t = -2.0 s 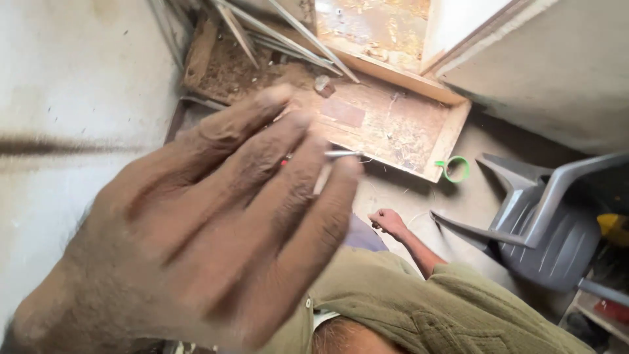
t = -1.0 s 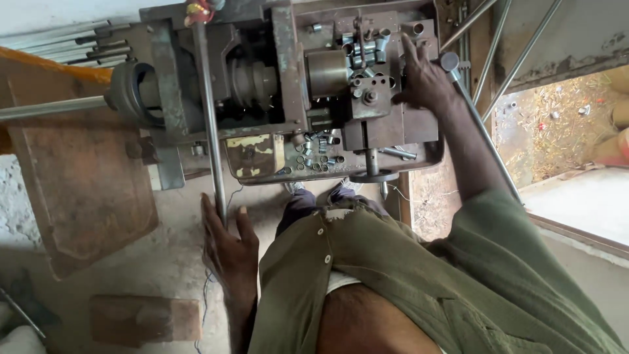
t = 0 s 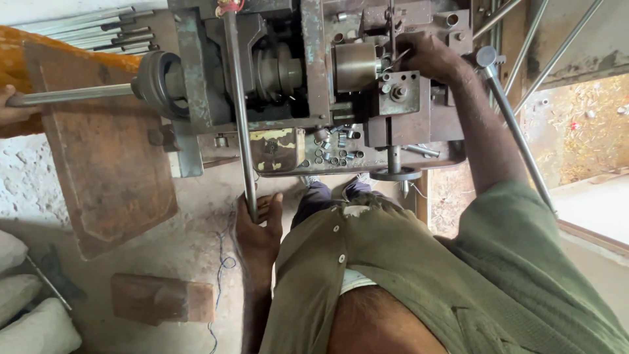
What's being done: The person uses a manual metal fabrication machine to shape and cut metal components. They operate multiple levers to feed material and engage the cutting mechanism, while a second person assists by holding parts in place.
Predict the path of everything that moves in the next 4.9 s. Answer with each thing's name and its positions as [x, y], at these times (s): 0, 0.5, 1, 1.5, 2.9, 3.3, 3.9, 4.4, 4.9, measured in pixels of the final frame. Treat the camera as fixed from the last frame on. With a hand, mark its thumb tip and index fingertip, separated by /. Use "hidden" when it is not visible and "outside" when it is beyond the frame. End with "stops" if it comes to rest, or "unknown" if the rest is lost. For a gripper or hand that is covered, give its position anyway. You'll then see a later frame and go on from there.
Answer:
long steel lever with red thread: [242, 116] [246, 117] [240, 117] [239, 118] [234, 116] [241, 116] [251, 123] [254, 129] [265, 124]
left hand: [278, 196]/[265, 197] [280, 196]/[268, 198] [272, 199]/[256, 191] [270, 200]/[254, 195] [268, 201]/[251, 194] [271, 199]/[255, 193] [279, 194]/[268, 196] [284, 205]/[277, 195] [297, 218]/[291, 182]
right hand: [398, 63]/[391, 49] [395, 57]/[384, 55] [486, 13]/[484, 15] [398, 35]/[414, 4] [440, 93]/[457, 85] [435, 94]/[444, 86] [378, 161]/[377, 163] [349, 118]/[350, 97] [360, 105]/[358, 86]

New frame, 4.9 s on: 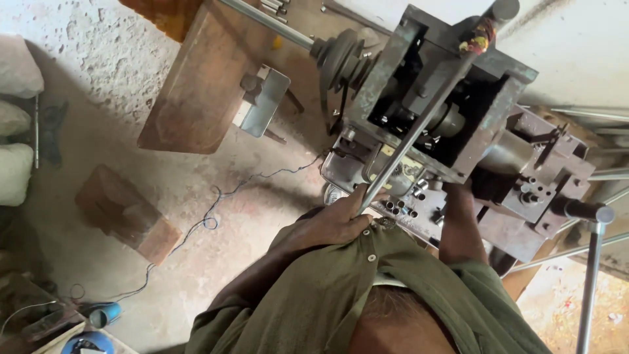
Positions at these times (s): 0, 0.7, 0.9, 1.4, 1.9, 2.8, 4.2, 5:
long steel lever with red thread: [417, 128] [416, 140] [416, 142] [416, 140] [418, 138] [384, 119] [365, 96] [360, 88]
round metal handwheel: hidden [452, 241] [452, 241] [452, 241] [452, 241] [452, 241] [497, 220] [540, 228]
left hand: [366, 218]/[383, 186] [384, 234]/[415, 193] [381, 238]/[422, 200] [378, 232]/[421, 201] [380, 234]/[423, 206] [341, 204]/[391, 170] [305, 153]/[290, 141] [282, 134]/[273, 120]
right hand: [441, 158]/[449, 143] [415, 213]/[421, 200] [402, 223]/[404, 210] [391, 221]/[393, 210] [381, 218]/[383, 209] [420, 230]/[420, 224] [442, 218]/[436, 222] [439, 218]/[438, 212]

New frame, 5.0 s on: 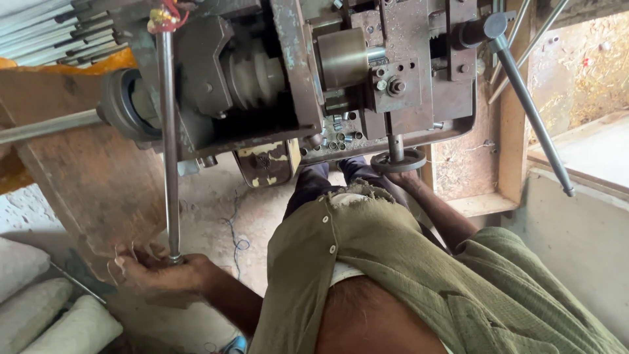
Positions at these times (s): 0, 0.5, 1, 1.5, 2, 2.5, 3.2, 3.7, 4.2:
long steel lever with red thread: [170, 143] [154, 146] [156, 146] [151, 146] [152, 147] [155, 148] stops
round metal handwheel: [398, 160] [398, 153] [396, 156] [393, 157] [390, 154] [389, 157] [381, 155] [396, 157] [393, 155]
left hand: [127, 266]/[120, 250] [138, 251]/[88, 257] [97, 260]/[93, 255] [95, 262]/[94, 255] [99, 264]/[97, 254] [98, 261]/[97, 255] [102, 264]/[100, 258] [103, 261]/[95, 259] [131, 245]/[113, 254]
right hand: [364, 157]/[362, 149] [353, 167]/[348, 156] [407, 180]/[399, 172] [416, 174]/[411, 178] [400, 174]/[396, 180] [434, 159]/[412, 172] [438, 143]/[414, 168] [376, 162]/[378, 163] [393, 163]/[387, 155]

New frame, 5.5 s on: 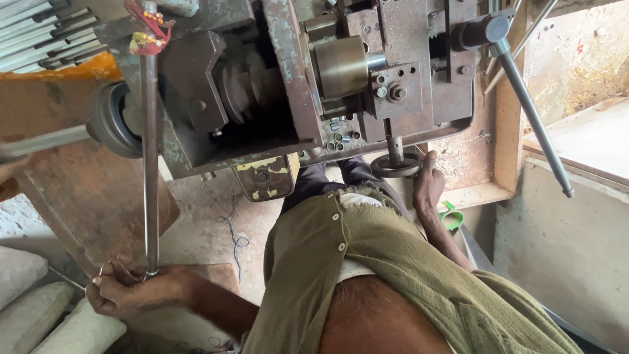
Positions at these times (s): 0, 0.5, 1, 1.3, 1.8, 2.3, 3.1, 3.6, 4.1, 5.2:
left hand: [97, 281]/[95, 278] [101, 282]/[94, 279] [103, 281]/[96, 277] [107, 282]/[105, 273] [97, 284]/[94, 278] [100, 281]/[97, 280] [98, 281]/[92, 280] [101, 278]/[95, 275] [122, 274]/[101, 283] [103, 276]/[95, 273]
right hand: [435, 153]/[412, 171] [439, 150]/[415, 159] [382, 168]/[381, 171] [383, 184]/[372, 185] [385, 181]/[379, 169] [409, 167]/[397, 176] [439, 152]/[412, 158] [410, 172]/[403, 178] [386, 165]/[389, 164] [446, 155]/[418, 176]

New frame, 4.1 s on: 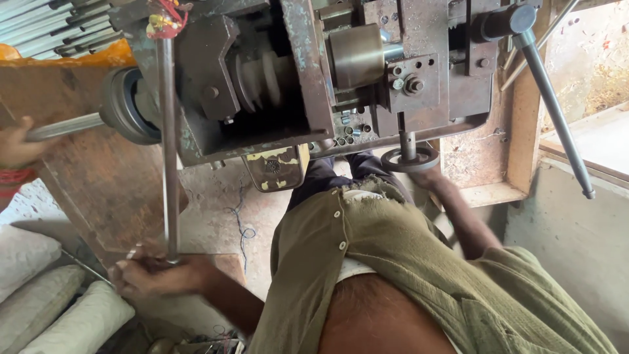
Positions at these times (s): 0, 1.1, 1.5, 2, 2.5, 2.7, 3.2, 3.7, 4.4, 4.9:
left hand: [131, 259]/[111, 268] [113, 261]/[105, 257] [115, 262]/[104, 259] [113, 267]/[105, 263] [127, 262]/[103, 272] [109, 266]/[101, 262] [110, 264]/[102, 262] [109, 260]/[105, 259] [110, 265]/[101, 263] [160, 246]/[132, 262]
right hand: [397, 160]/[401, 159] [461, 151]/[430, 172] [447, 159]/[423, 179] [401, 185]/[391, 193] [392, 166]/[390, 163] [416, 174]/[407, 173] [439, 153]/[416, 165] [454, 145]/[425, 154] [416, 159]/[411, 168] [410, 161]/[403, 157]

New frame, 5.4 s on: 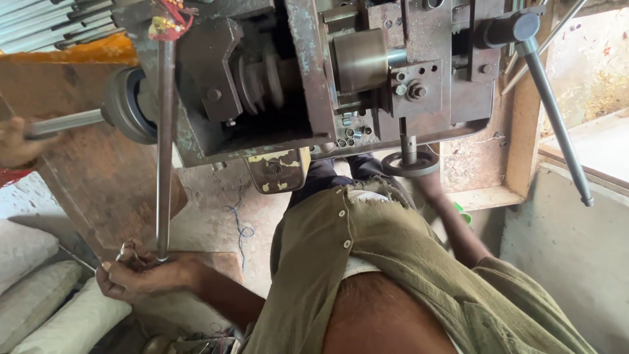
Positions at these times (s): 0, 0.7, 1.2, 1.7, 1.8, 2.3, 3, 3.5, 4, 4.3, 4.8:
long steel lever with red thread: [165, 148] [166, 146] [167, 148] [169, 142] [176, 146] [166, 147] [190, 157] [211, 146] [220, 153] [223, 148] [222, 143]
left hand: [111, 266]/[102, 264] [114, 262]/[105, 260] [114, 264]/[107, 261] [123, 260]/[107, 264] [157, 242]/[132, 258] [112, 265]/[107, 262] [189, 263]/[184, 259] [248, 243]/[234, 228] [256, 241]/[240, 226] [259, 238]/[241, 225] [258, 234]/[239, 223]
right hand: [401, 164]/[408, 155] [459, 150]/[426, 162] [393, 170]/[390, 180] [398, 173]/[394, 163] [405, 163]/[396, 158] [424, 178]/[414, 178] [389, 182]/[379, 167] [381, 181]/[373, 170] [385, 192]/[374, 179] [401, 174]/[379, 171] [425, 171]/[411, 183]

